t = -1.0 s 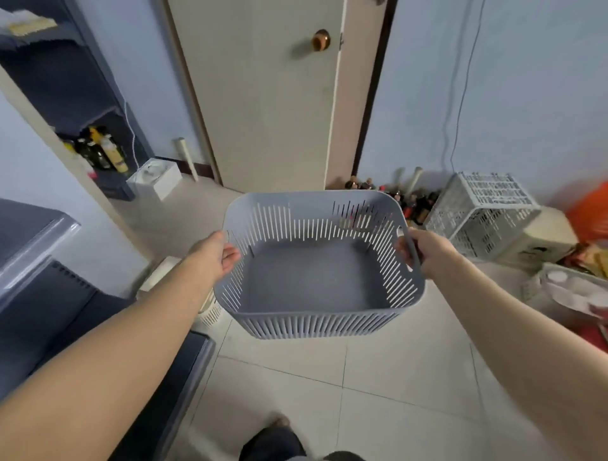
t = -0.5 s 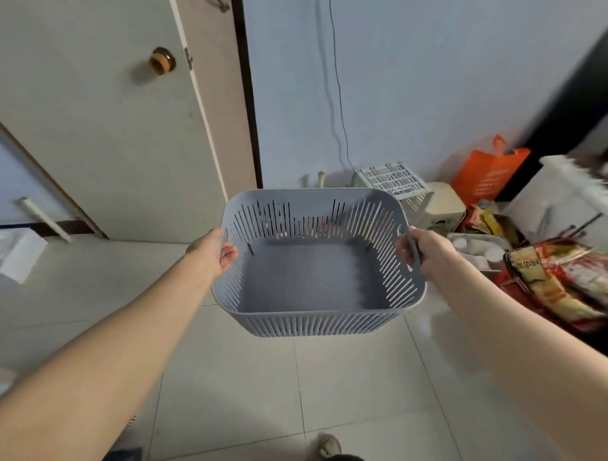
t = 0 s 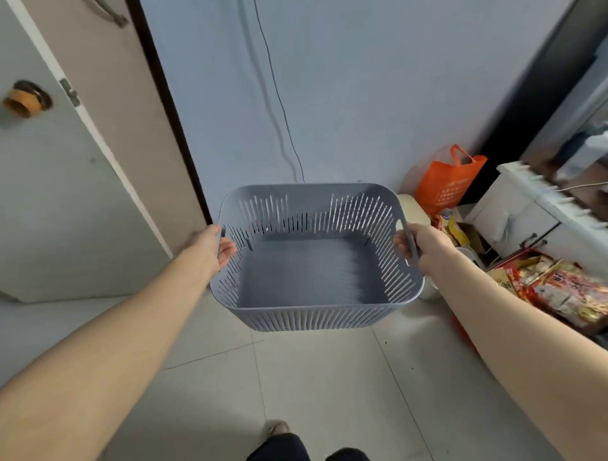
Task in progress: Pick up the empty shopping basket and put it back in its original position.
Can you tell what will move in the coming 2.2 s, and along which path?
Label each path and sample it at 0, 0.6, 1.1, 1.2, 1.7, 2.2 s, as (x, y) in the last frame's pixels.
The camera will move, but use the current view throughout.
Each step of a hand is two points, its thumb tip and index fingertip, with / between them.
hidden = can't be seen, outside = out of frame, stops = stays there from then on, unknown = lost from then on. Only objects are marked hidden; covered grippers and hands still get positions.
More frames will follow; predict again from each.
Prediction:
gray slotted plastic basket: (314, 259) (356, 178) (356, 153) (357, 152) (357, 164) (355, 172)
left hand: (222, 226)/(228, 236) (289, 154)/(292, 163) (299, 137)/(307, 143) (302, 139)/(310, 144) (310, 159)/(316, 167) (311, 170)/(318, 177)
right hand: (404, 225)/(396, 233) (421, 150)/(414, 157) (408, 132)/(402, 138) (405, 132)/(400, 139) (392, 142)/(388, 149) (388, 153)/(384, 160)

